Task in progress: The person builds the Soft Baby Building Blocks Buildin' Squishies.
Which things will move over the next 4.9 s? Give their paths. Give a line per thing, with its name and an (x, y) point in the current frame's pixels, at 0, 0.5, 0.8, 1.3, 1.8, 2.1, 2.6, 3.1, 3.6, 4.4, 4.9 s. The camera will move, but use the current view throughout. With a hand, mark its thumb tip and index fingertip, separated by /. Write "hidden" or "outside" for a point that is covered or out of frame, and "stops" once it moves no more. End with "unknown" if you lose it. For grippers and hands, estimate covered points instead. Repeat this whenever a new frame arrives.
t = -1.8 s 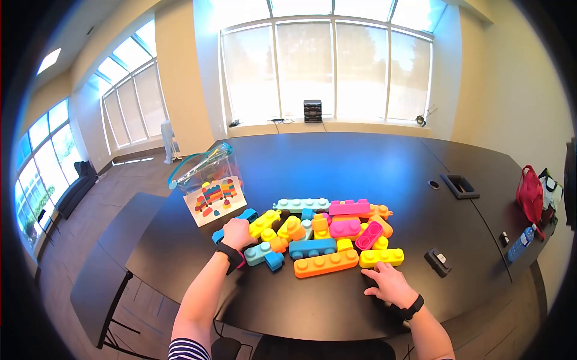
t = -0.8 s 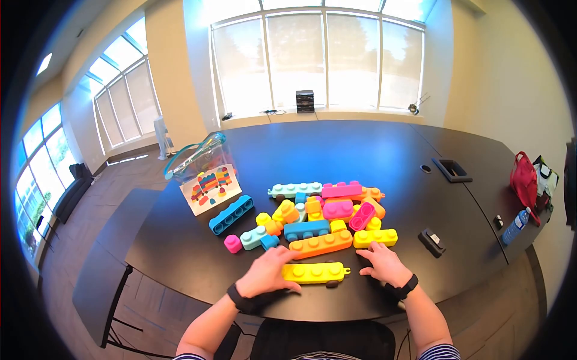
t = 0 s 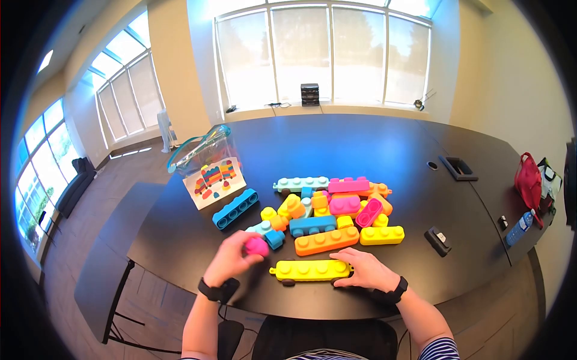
yellow wheeled base: (312, 270) (312, 270) (313, 270) (313, 271) (312, 274) (313, 274) (314, 274) (312, 278) stops
pink one-stud block: (256, 247) (284, 266) stops
pink three-stud block: (349, 185) (349, 185) (349, 185) (349, 185) (349, 185) (349, 185) (348, 186) (320, 261) (319, 270) stops
left hand: (262, 259)/(259, 238) (288, 279)/(294, 256) (287, 277)/(293, 257) (289, 280)/(293, 257) (289, 288)/(290, 260) (290, 289)/(290, 258) (290, 288)/(289, 256) (291, 290)/(290, 260) stops
right hand: (335, 285)/(332, 255) (335, 286)/(330, 256) (335, 285)/(330, 255) (335, 285)/(330, 255) (350, 244)/(350, 224) (366, 187)/(365, 174) (353, 193)/(351, 177) (330, 274)/(317, 248) (324, 281)/(311, 259) (321, 279)/(311, 262) (333, 199)/(329, 189)

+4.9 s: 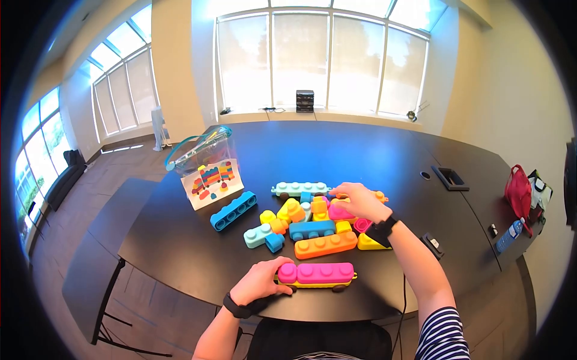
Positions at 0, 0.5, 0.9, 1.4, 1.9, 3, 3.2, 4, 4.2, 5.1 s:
yellow one-stud block: (268, 218) (268, 218) (267, 217) (267, 201) (308, 264) stops
light blue two-stud block: (258, 235) (258, 235) (258, 235) (258, 235) (258, 235) (258, 235) (258, 235) (258, 235) (258, 235) (332, 250)
right hand: (335, 204)/(331, 194) (277, 208)/(263, 204) (275, 216)/(260, 211) (271, 207)/(264, 191) (317, 270)/(302, 251) (314, 276)/(301, 261) (313, 275)/(299, 260) (266, 222)/(258, 214) (263, 232)/(252, 221) (339, 262)/(329, 239)

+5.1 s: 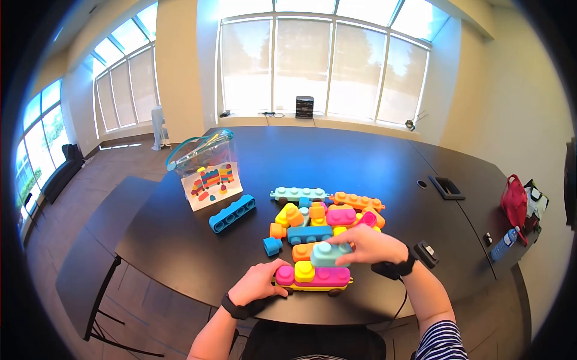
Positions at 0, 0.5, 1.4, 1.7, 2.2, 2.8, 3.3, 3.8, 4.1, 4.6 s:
light blue two-stud block: (331, 254) (334, 270) (332, 272) (334, 272) stops
orange one-stud block: (295, 217) (295, 217) (295, 217) (295, 217) (293, 214) (337, 247) (330, 261) (328, 266) stops
right hand: (337, 266)/(327, 243) (338, 281)/(331, 259) (337, 284)/(331, 263) (331, 238)/(327, 227) (293, 225)/(283, 210) (337, 260)/(331, 237) (328, 274)/(325, 251) (325, 277)/(322, 256) (325, 278)/(322, 256) (320, 208)/(315, 190)

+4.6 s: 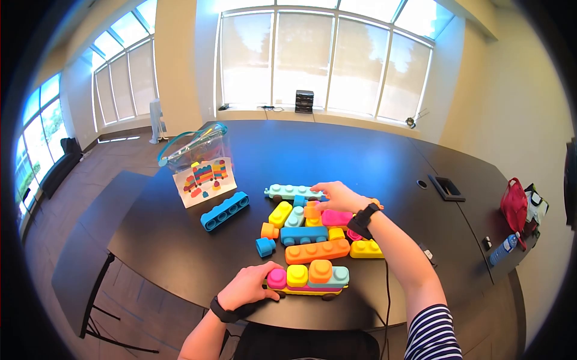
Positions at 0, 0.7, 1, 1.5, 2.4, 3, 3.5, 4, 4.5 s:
yellow wheeled base: (306, 292) (306, 292) (305, 293) (305, 293) (311, 293) (294, 295) (238, 275) (206, 248) (224, 225)
pink one-stud block: (277, 278) (277, 278) (277, 278) (278, 278) (283, 279) (262, 284) (202, 265) (174, 242) (201, 219)
pink three-stud block: (315, 289) (315, 289) (314, 290) (314, 290) (316, 290) (299, 291) (242, 270) (208, 241) (228, 216)
yellow one-stud block: (298, 275) (297, 275) (297, 276) (298, 275) (297, 276) (275, 278) (213, 259) (182, 234) (209, 211)
light blue two-stud block: (331, 279) (331, 279) (331, 280) (326, 284) (321, 284) (305, 285) (248, 266) (213, 233) (233, 207)
orange one-stud block: (320, 271) (320, 271) (320, 271) (320, 271) (317, 271) (296, 271) (232, 253) (197, 221) (221, 197)
orange one-stud block: (313, 211) (316, 208) (343, 249) (344, 269) (342, 272) (317, 270) (254, 250) (216, 215) (236, 192)
dark blue four-stud block: (225, 211) (225, 211) (225, 211) (225, 211) (225, 211) (225, 211) (221, 213) (231, 185) (356, 215)
left hand: (281, 298)/(280, 271) (281, 298)/(280, 271) (281, 298)/(280, 272) (281, 298)/(281, 272) (289, 297)/(285, 272) (272, 297)/(269, 277) (219, 282)/(213, 261) (192, 257)/(184, 238) (213, 234)/(205, 219)
right hand: (316, 208)/(311, 189) (314, 220)/(314, 200) (342, 263)/(336, 235) (341, 284)/(337, 258) (339, 284)/(337, 261) (320, 198)/(317, 182) (243, 213)/(229, 197) (252, 187)/(244, 179) (369, 218)/(363, 205)

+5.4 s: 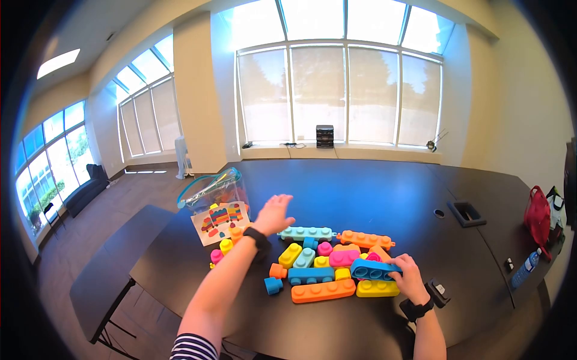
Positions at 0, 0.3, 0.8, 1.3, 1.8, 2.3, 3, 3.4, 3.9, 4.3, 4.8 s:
yellow wheeled base: (231, 263) (231, 263) (231, 263) (231, 263) (231, 263) (231, 263) (245, 260) (254, 256) (249, 258) stops
pink one-stud block: (216, 256) (216, 256) (216, 256) (216, 256) (216, 256) (216, 256) (222, 255) (233, 251) (229, 254) stops
pink three-stud block: (243, 256) (245, 255) (245, 255) (245, 255) (245, 255) (245, 255) (248, 252) (257, 249) stops
yellow one-stud block: (226, 246) (226, 246) (226, 246) (226, 246) (226, 246) (226, 246) (230, 246) (241, 243) stops
light blue two-stud block: (248, 246) (249, 246) (249, 246) (249, 246) (249, 246) (249, 246) (252, 244) (262, 240) stops
orange one-stud block: (237, 235) (237, 235) (237, 235) (237, 235) (237, 235) (237, 235) (240, 235) (253, 230) stops
orange one-stud block: (251, 232) (252, 231) (252, 231) (252, 231) (252, 231) (252, 231) (256, 229) (267, 225) stops
dark blue four-stud block: (376, 271) (374, 273) (374, 272) (406, 258) (414, 257) stops
light blue wheeled base: (307, 233) (311, 234) (314, 215) (324, 327) (323, 323) (321, 323) (319, 325) (319, 325) (319, 325) (315, 329) (314, 330)
pink two-stud block: (344, 258) (344, 258) (344, 258) (344, 258) (342, 258) (402, 239) (397, 255) stops
orange four-stud block: (324, 291) (324, 291) (324, 291) (324, 291) (324, 291) (324, 291) (322, 291) (324, 291) (318, 312) (319, 319) (317, 319)
left hand: (291, 220)/(290, 196) (294, 236)/(302, 221) (300, 229)/(298, 212) (308, 336)/(314, 315) (306, 300)/(301, 283) (294, 336)/(295, 306) (229, 262)/(221, 244) (237, 258)/(231, 238) (283, 332)/(285, 290) (296, 334)/(309, 305) (290, 327)/(306, 307)
right hand: (391, 274)/(389, 264) (391, 276)/(386, 265) (391, 275)/(387, 264) (410, 265)/(418, 257) (343, 266)/(337, 250) (401, 241)/(404, 233) (337, 298)/(333, 283) (338, 300)/(332, 285) (332, 323)/(327, 300) (333, 329)/(326, 312) (330, 328)/(323, 313)

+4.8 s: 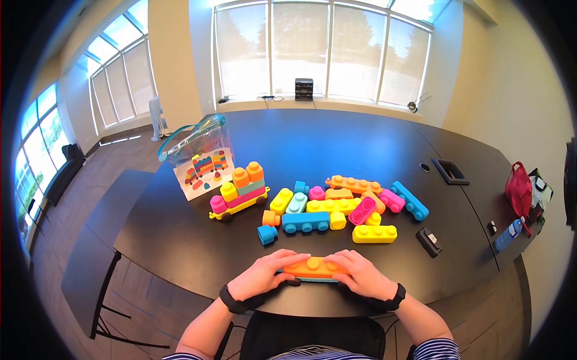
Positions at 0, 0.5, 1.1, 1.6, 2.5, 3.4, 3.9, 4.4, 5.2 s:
dark blue one-stud block: (301, 187) (301, 187) (301, 187) (300, 187) (290, 263) stops
yellow three-stud block: (374, 234) (374, 234) (374, 234) (374, 234) (374, 234) (374, 234) (372, 235) (329, 261) (323, 265)
left hand: (293, 278)/(309, 253) (292, 282)/(294, 255) (292, 282)/(293, 259) (292, 281)/(291, 258) (292, 282)/(288, 251) (293, 280)/(289, 256) stops
right hand: (334, 275)/(327, 259) (332, 277)/(323, 260) (321, 192)/(319, 181) (297, 192)/(298, 179) (289, 276)/(284, 254) (368, 219)/(371, 206) (378, 243)/(378, 226) (343, 268)/(327, 251) (333, 273)/(320, 257)

